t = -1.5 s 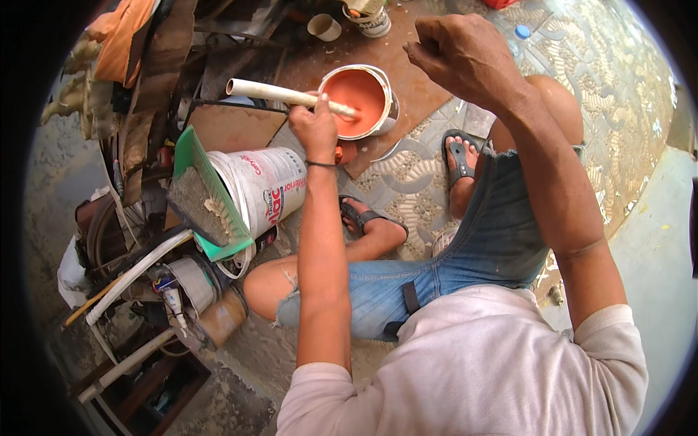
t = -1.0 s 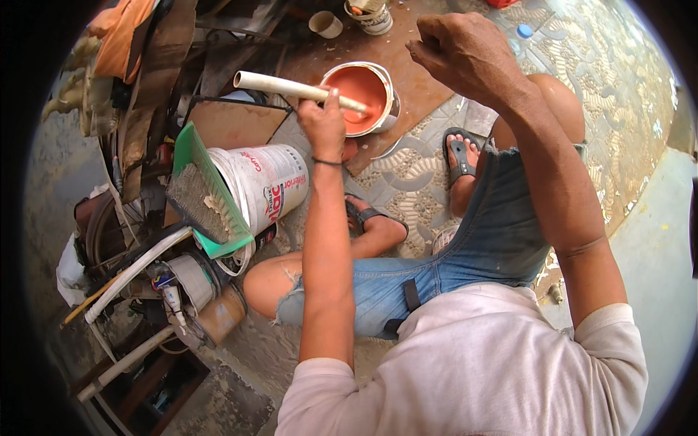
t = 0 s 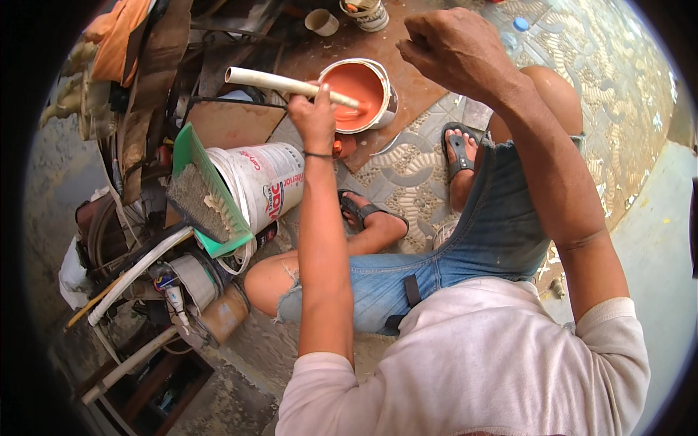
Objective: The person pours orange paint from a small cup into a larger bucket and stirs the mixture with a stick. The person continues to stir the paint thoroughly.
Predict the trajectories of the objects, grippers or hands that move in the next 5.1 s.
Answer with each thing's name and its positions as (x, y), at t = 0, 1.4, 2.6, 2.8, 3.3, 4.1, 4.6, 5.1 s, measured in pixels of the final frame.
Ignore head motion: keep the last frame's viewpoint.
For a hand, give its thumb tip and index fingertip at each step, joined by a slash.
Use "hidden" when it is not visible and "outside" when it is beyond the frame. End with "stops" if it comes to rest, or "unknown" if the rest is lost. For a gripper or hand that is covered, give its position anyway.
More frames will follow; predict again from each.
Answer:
left hand: (326, 83)/(322, 85) (329, 79)/(326, 80) (314, 75)/(311, 77) (327, 84)/(322, 85) (330, 79)/(326, 80) (312, 84)/(308, 86) (317, 84)/(312, 86) (323, 82)/(319, 84)

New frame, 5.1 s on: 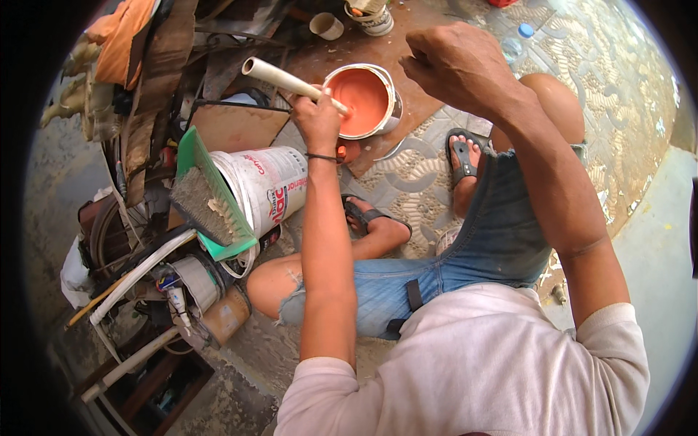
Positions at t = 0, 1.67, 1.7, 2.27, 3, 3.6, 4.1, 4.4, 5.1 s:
white plastic stirring pipe: (297, 85) (291, 89) (288, 91) (287, 90) (307, 72) (322, 70) (375, 90) (355, 73) (356, 68)
left hand: (326, 88)/(322, 90) (322, 84)/(319, 85) (317, 86)/(314, 88) (319, 91)/(316, 93) (341, 78)/(338, 78) (359, 83)/(345, 80) (301, 122)/(290, 107) (234, 181)/(227, 169) (232, 190)/(228, 185)
right hand: (410, 59)/(433, 60) (399, 72)/(417, 67) (400, 72)/(419, 68) (408, 64)/(426, 61) (399, 66)/(417, 62) (338, 101)/(356, 69) (361, 111)/(363, 105) (338, 96)/(342, 93) (350, 93)/(359, 93)

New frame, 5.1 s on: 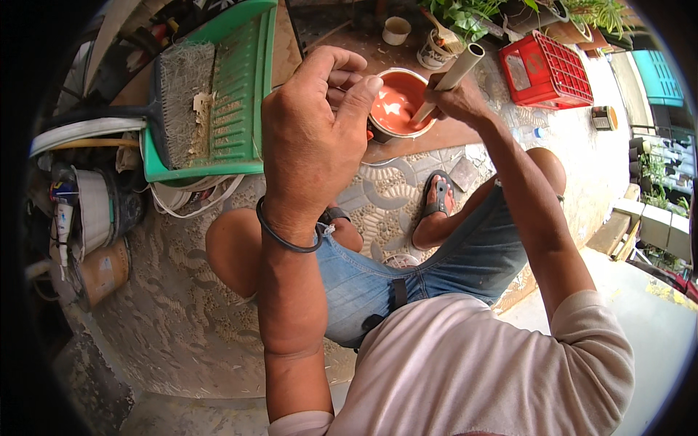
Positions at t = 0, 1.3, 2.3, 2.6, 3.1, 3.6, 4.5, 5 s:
white plastic stirring pipe: (447, 83) (434, 75) (455, 92) (442, 106) (432, 94) (435, 89) (438, 77) (446, 71)
left hand: (377, 79)/(361, 71) (289, 305)/(292, 309) (286, 319)/(293, 324) (277, 319)/(285, 323) (356, 82)/(299, 34) (405, 112)/(394, 80) (379, 109)/(364, 86) (381, 107)/(369, 87)
right hand: (425, 95)/(429, 100) (414, 85)/(419, 85) (425, 101)/(427, 101) (415, 102)/(413, 97) (412, 102)/(409, 94) (422, 95)/(420, 88) (414, 80)/(418, 78) (423, 87)/(427, 83)

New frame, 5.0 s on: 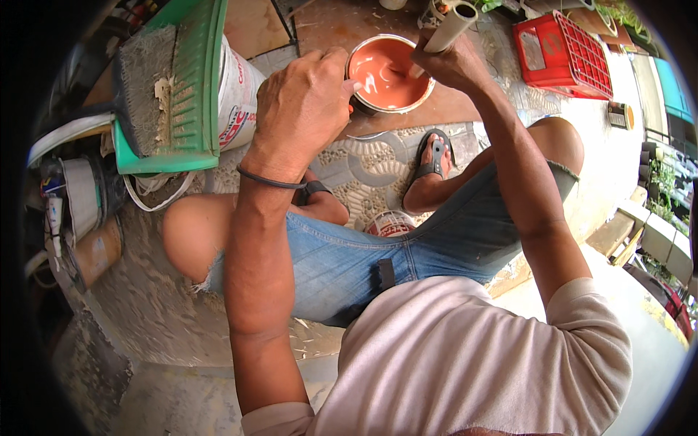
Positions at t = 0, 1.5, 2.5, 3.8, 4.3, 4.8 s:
left hand: (350, 83)/(337, 59) (353, 91)/(341, 64) (351, 88)/(338, 62) (360, 94)/(346, 74) (359, 96)/(345, 79) (362, 100)/(347, 78)
right hand: (411, 57)/(416, 53) (403, 49)/(403, 50) (399, 54)/(401, 57) (416, 52)/(420, 51) (418, 57)/(422, 58) (406, 58)/(410, 60)

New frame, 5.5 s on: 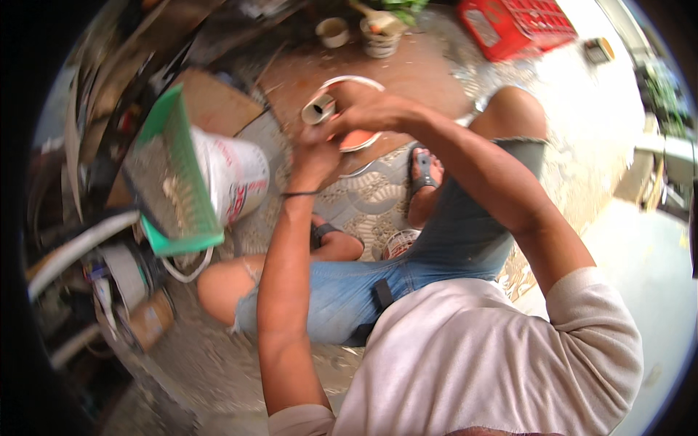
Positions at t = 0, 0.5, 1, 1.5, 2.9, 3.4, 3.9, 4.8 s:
white plastic stirring pipe: (325, 111) (289, 108) (294, 103) (288, 109) (331, 92) (324, 93) (324, 92) (311, 89)
clear water bottle with blue cap: (484, 100) (484, 100) (484, 100) (495, 100) (558, 52) (514, 56) (506, 61) (500, 64)
left hand: (348, 127)/(330, 97) (317, 99)/(314, 98) (322, 97)/(319, 93) (320, 105)/(317, 107) (355, 96)/(355, 98) (357, 96)/(354, 97) (359, 99)/(354, 98) (344, 87)/(341, 86)
right hand: (320, 137)/(319, 121) (564, 108)/(559, 109) (494, 128)/(501, 128) (478, 100)/(494, 95) (527, 42)/(547, 29) (482, 53)/(504, 27) (480, 51)/(500, 25) (483, 52)/(499, 24)

